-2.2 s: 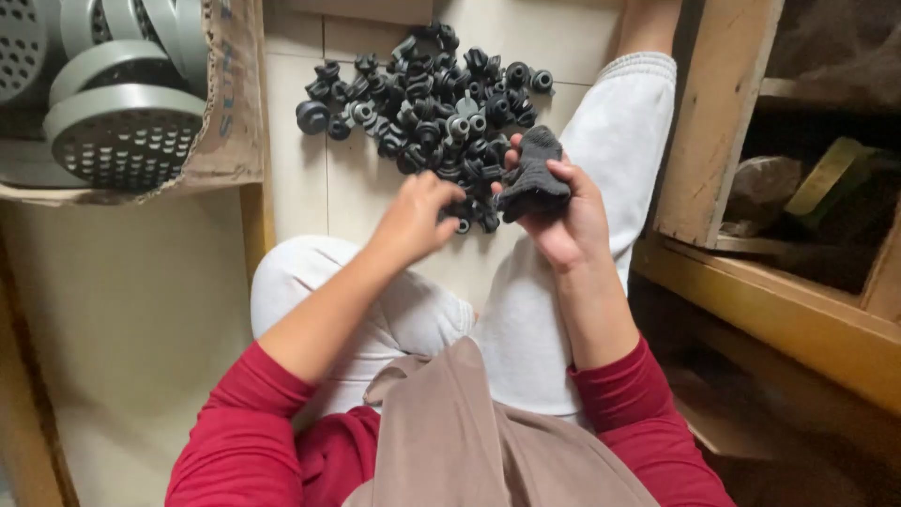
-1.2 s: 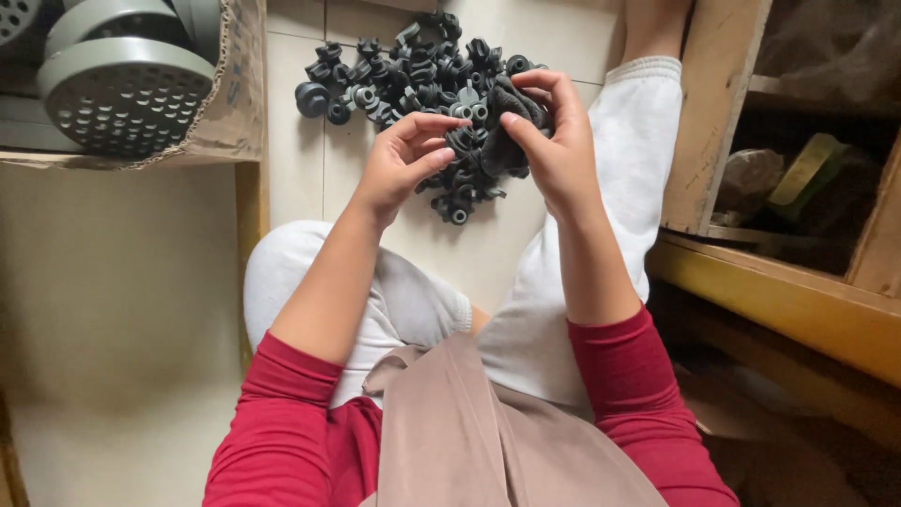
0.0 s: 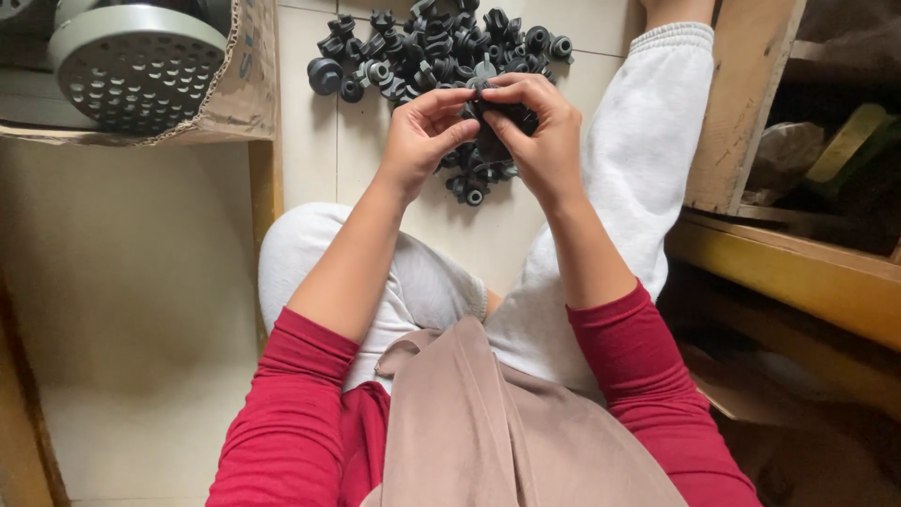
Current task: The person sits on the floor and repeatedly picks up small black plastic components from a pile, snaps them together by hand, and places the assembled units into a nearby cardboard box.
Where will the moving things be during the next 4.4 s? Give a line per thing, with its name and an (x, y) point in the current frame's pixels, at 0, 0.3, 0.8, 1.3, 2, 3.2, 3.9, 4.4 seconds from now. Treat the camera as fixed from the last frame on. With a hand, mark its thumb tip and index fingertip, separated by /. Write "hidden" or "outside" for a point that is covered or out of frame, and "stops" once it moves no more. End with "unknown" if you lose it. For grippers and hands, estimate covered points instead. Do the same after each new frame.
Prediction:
dark grey cloth: (503, 130) (512, 133) (507, 126) (514, 136) (506, 159) (507, 134) stops
small black plastic component: (474, 107) (479, 116) (475, 106) (484, 115) (491, 128) (479, 121) stops
left hand: (477, 127)/(472, 95) (468, 119)/(479, 99) (463, 113)/(470, 86) (476, 122)/(484, 95) (488, 146)/(493, 112) (468, 129)/(477, 100) stops
right hand: (486, 108)/(485, 98) (502, 121)/(496, 111) (493, 121)/(476, 114) (492, 131)/(485, 123) (497, 122)/(498, 112) (488, 133)/(480, 125) (494, 133)/(482, 129) (499, 123)/(483, 114)

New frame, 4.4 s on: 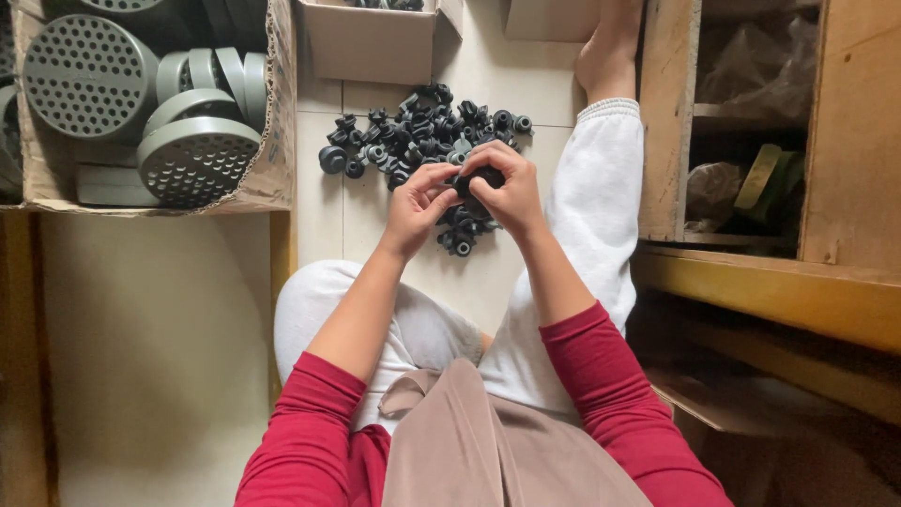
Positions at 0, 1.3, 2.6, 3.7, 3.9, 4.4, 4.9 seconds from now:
small black plastic component: (462, 183) (448, 172) (442, 162) (443, 170) (442, 171) (446, 169) (456, 182)
left hand: (454, 189)/(458, 166) (455, 186)/(441, 159) (438, 171)/(434, 146) (447, 184)/(433, 152) (445, 185)/(434, 153) (448, 184)/(438, 150) (456, 196)/(448, 173)
right hand: (474, 178)/(460, 172) (462, 176)/(459, 162) (473, 166)/(468, 143) (459, 182)/(456, 177) (456, 185)/(454, 179) (462, 177)/(462, 170) (475, 186)/(465, 173)

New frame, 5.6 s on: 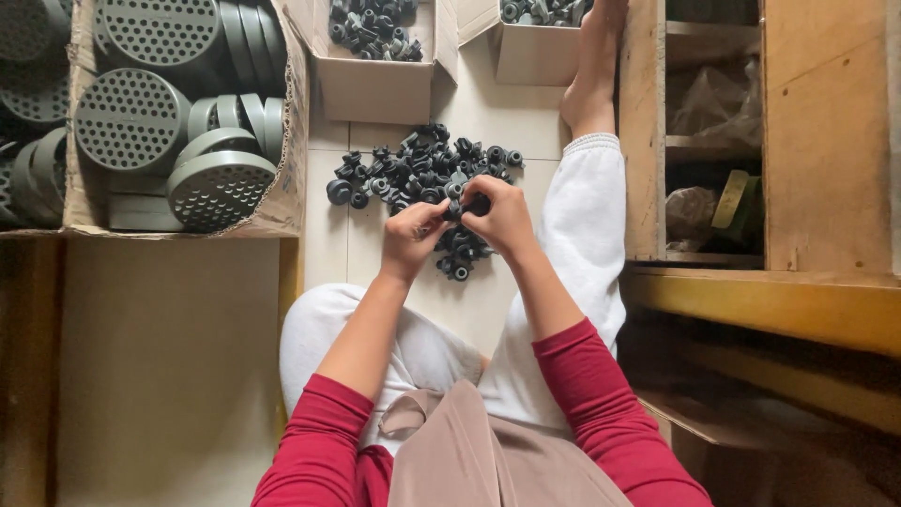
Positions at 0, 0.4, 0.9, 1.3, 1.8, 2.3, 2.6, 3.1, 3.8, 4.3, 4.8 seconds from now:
dark grey cloth: (477, 207) (484, 206) (483, 206) (480, 206) (477, 210) (488, 204) (481, 203) (485, 199) (472, 232) (465, 212) (469, 207)
small black plastic component: (453, 210) (457, 206) (461, 213) (460, 217) (458, 217) (458, 207) (460, 209) (458, 203) (436, 190) (438, 193) (444, 198)
left hand: (449, 220)/(450, 202) (446, 217)/(447, 197) (451, 222)/(457, 203) (450, 225)/(455, 208) (451, 223)/(455, 208) (447, 216)/(451, 198) (450, 217)/(454, 200) (449, 210)/(453, 195) (428, 199)/(426, 186) (429, 202)/(427, 188) (437, 205)/(436, 188)
right hand: (464, 215)/(464, 203) (477, 207)/(466, 193) (475, 200)/(464, 196) (470, 203)/(462, 201) (467, 205)/(457, 204) (484, 193)/(474, 188) (473, 197)/(464, 191) (477, 195)/(470, 186) (461, 210)/(451, 204) (452, 209)/(443, 205) (460, 205)/(453, 196)

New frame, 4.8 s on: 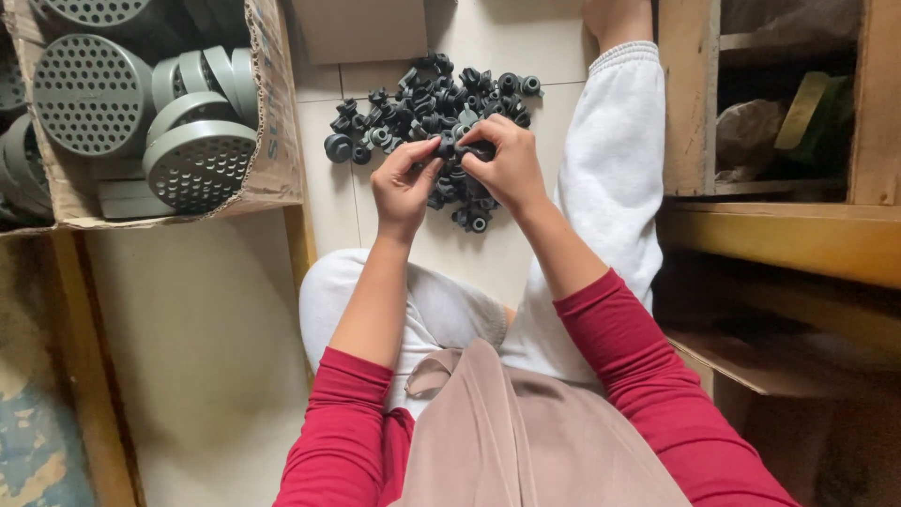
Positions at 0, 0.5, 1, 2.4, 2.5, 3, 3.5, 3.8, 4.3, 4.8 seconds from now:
dark grey cloth: (477, 155) (483, 156) (501, 152) (486, 200) (479, 193) (459, 215) (465, 210) (461, 213) (468, 211) (474, 206)
small black plastic component: (448, 148) (447, 141) outside hidden hidden hidden hidden hidden hidden hidden
small black plastic component: hidden hidden hidden (423, 196) (424, 196) (448, 193) (450, 193) (441, 184) (445, 191) (452, 186)
left hand: (441, 157)/(437, 137) (441, 151)/(441, 134) outside (425, 212)/(414, 190) (422, 210)/(414, 190) (454, 209)/(439, 190) (454, 206)/(438, 188) (447, 193)/(435, 174) (444, 191)/(442, 176) (448, 190)/(448, 173)
right hand: (467, 154)/(458, 144) (472, 154)/(469, 142) (493, 129)/(494, 123) (478, 186)/(475, 168) (469, 185)/(465, 167) (467, 178)/(446, 168) (472, 176)/(449, 162) (455, 185)/(446, 171) (452, 189)/(450, 183) (457, 184)/(456, 176)

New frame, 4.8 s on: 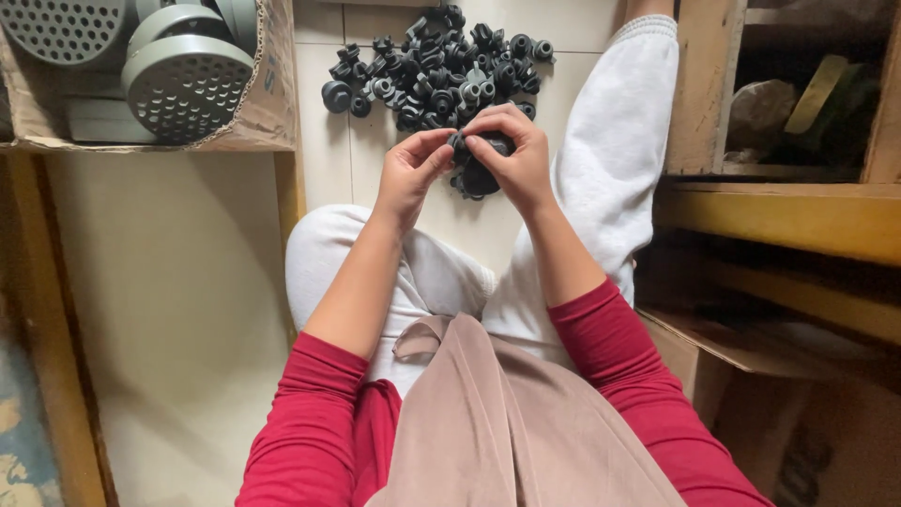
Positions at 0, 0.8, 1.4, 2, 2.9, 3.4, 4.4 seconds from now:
dark grey cloth: (481, 163) (474, 160) (472, 154) (464, 161) (468, 154) (469, 161) (486, 144)
small black plastic component: (459, 142) (449, 146) (449, 135) (429, 133) (432, 133) (441, 127) (451, 132)
left hand: (453, 147)/(454, 130) (449, 142)/(443, 137) (448, 140)/(440, 132) (411, 122)/(422, 135) (416, 128)/(424, 131) (430, 135)/(431, 116) (439, 138)/(439, 121)
right hand: (466, 138)/(466, 129) (458, 148)/(459, 147) (455, 135)/(461, 134) (448, 145)/(454, 144) (463, 145)/(459, 141) (456, 136)/(457, 128) (466, 132)/(466, 121)

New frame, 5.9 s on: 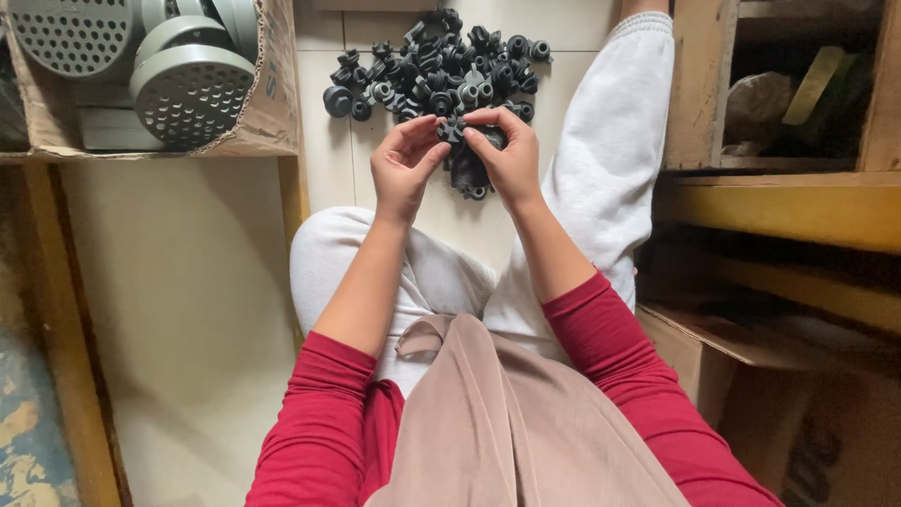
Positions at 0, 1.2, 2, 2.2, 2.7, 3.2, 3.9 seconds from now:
dark grey cloth: (474, 159) (481, 167) (485, 145) (484, 149) (484, 146) (483, 147) (509, 135)
left hand: (453, 144)/(437, 113) (451, 145)/(442, 110) (450, 148)/(442, 126) (447, 143)/(441, 121) (457, 151)/(447, 118) (456, 149)/(445, 119) (437, 134)/(440, 113)
right hand: (464, 130)/(464, 116) (467, 149)/(471, 139) (471, 142)/(477, 125) (468, 147)/(481, 136) (472, 137)/(484, 123) (466, 142)/(483, 131) (491, 127)/(495, 109)

